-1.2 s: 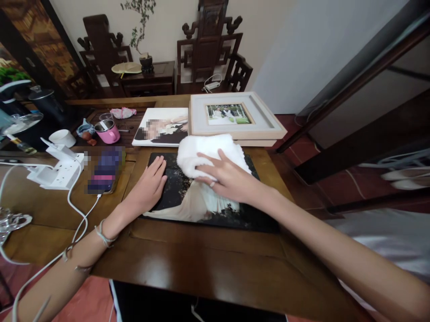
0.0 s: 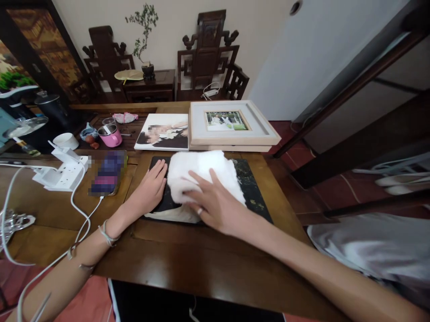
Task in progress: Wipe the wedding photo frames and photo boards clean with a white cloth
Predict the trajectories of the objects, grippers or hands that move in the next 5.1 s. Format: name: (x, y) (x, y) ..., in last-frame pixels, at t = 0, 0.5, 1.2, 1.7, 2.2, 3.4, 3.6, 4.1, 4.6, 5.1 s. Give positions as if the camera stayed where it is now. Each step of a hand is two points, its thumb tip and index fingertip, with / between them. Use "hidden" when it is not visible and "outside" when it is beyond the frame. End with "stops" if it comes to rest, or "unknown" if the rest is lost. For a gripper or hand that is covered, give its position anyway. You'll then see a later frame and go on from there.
white fluffy cloth: (204, 177) (216, 176) (193, 206) (189, 158) (218, 159) (245, 157) (250, 175) (245, 169) (254, 224) (239, 159)
left hand: (166, 179)/(170, 166) (166, 180)/(170, 166) (159, 170)/(164, 163) (168, 185)/(171, 170) (168, 184)/(171, 170) (162, 185)/(165, 171) (164, 185)/(165, 174) (166, 188)/(164, 171) (167, 188)/(165, 171) (163, 186)/(165, 171)
right hand: (193, 197)/(181, 195) (205, 197)/(194, 194) (192, 244)/(176, 242) (176, 166)/(171, 168) (208, 172)/(202, 174) (239, 178)/(231, 177) (244, 198)/(239, 201) (240, 190)/(231, 191) (259, 260)/(253, 271) (234, 176)/(230, 178)

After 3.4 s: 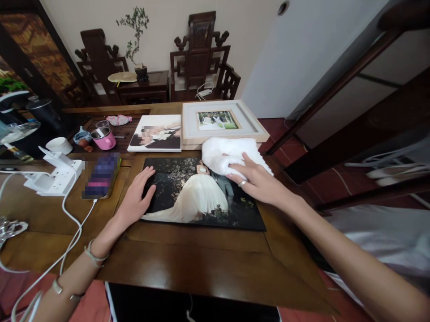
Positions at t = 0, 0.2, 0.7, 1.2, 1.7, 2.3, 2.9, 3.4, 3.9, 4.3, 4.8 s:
white fluffy cloth: (234, 157) (239, 173) (234, 168) (243, 221) (228, 159) (242, 226) (229, 203) (228, 164) (213, 195) (217, 173) (201, 174)
right hand: (229, 177)/(222, 177) (234, 196)/(230, 199) (230, 189)/(222, 190) (248, 256)/(242, 267) (224, 175)/(221, 177) (246, 264)/(240, 275) (225, 235)/(215, 236) (217, 183)/(209, 180) (212, 225)/(197, 225) (209, 196)/(196, 191) (195, 200)/(182, 195)

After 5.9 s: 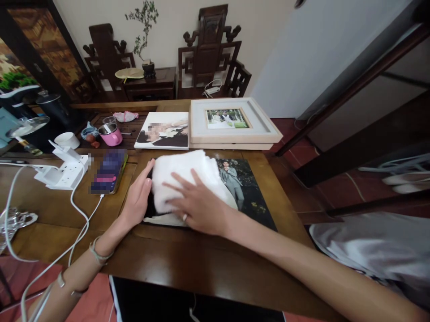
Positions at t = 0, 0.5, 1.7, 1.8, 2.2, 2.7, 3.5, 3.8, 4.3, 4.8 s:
white fluffy cloth: (189, 182) (208, 179) (226, 203) (229, 181) (249, 196) (240, 160) (240, 172) (242, 161) (248, 213) (240, 178)
left hand: (151, 179)/(155, 162) (164, 187)/(168, 174) stops
right hand: (177, 210)/(164, 205) (203, 201)/(190, 201) (224, 235)/(212, 235) (224, 204)/(214, 203) (243, 226)/(233, 228) (233, 178)/(224, 178) (237, 195)/(227, 195) (234, 181)/(226, 181) (247, 247)/(236, 250) (231, 201)/(222, 201)

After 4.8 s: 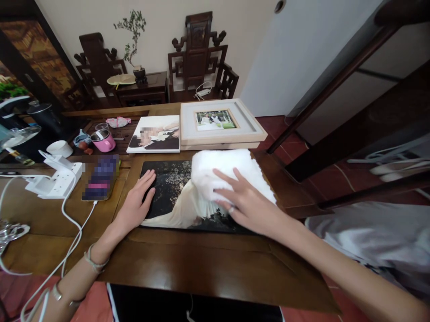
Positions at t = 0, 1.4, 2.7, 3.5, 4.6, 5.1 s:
white fluffy cloth: (228, 177) (198, 164) (199, 216) (189, 207) (234, 181) (225, 171)
right hand: (221, 200)/(213, 201) (188, 187)/(178, 183) (190, 253)/(176, 249) (183, 242)/(172, 242) (225, 203)/(219, 204) (220, 192)/(213, 193)

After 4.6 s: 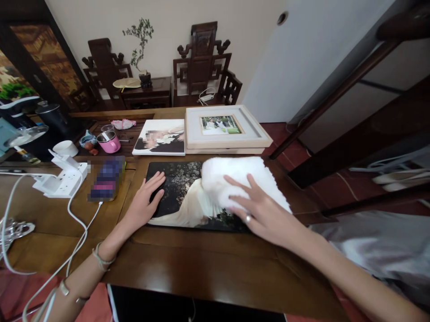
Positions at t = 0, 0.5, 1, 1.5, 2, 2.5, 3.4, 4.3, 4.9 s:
white fluffy cloth: (241, 185) (232, 175) (251, 219) (236, 163) (252, 227) (232, 158) (225, 164) (219, 162) (208, 206)
right hand: (232, 207)/(225, 207) (227, 195)/(219, 197) (247, 254)/(240, 260) (226, 180)/(221, 181) (253, 268)/(248, 278) (223, 173)/(218, 175) (217, 182)/(208, 182) (206, 180)/(200, 177) (207, 240)/(191, 239)

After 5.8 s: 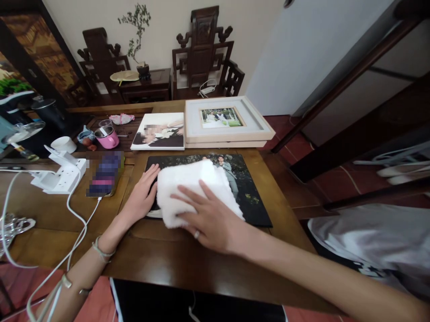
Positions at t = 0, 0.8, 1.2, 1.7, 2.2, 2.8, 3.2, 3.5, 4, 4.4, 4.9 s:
white fluffy cloth: (196, 191) (195, 209) (195, 166) (190, 187) (170, 156) (240, 193) (246, 160) (255, 191) (241, 165) (248, 178) (238, 165)
left hand: (159, 182)/(165, 168) (159, 183)/(165, 168) (154, 177)/(158, 163) (155, 178)/(161, 168) (164, 185)/(165, 171) (164, 185)/(162, 168) stops
right hand: (186, 224)/(173, 218) (184, 245)/(170, 238) (179, 186)/(171, 183) (190, 212)/(182, 213) (158, 165)/(154, 169) (235, 223)/(227, 225) (238, 176)/(231, 178) (248, 220)/(241, 222) (239, 184)/(233, 189) (244, 202)/(238, 207) (232, 185)/(223, 186)

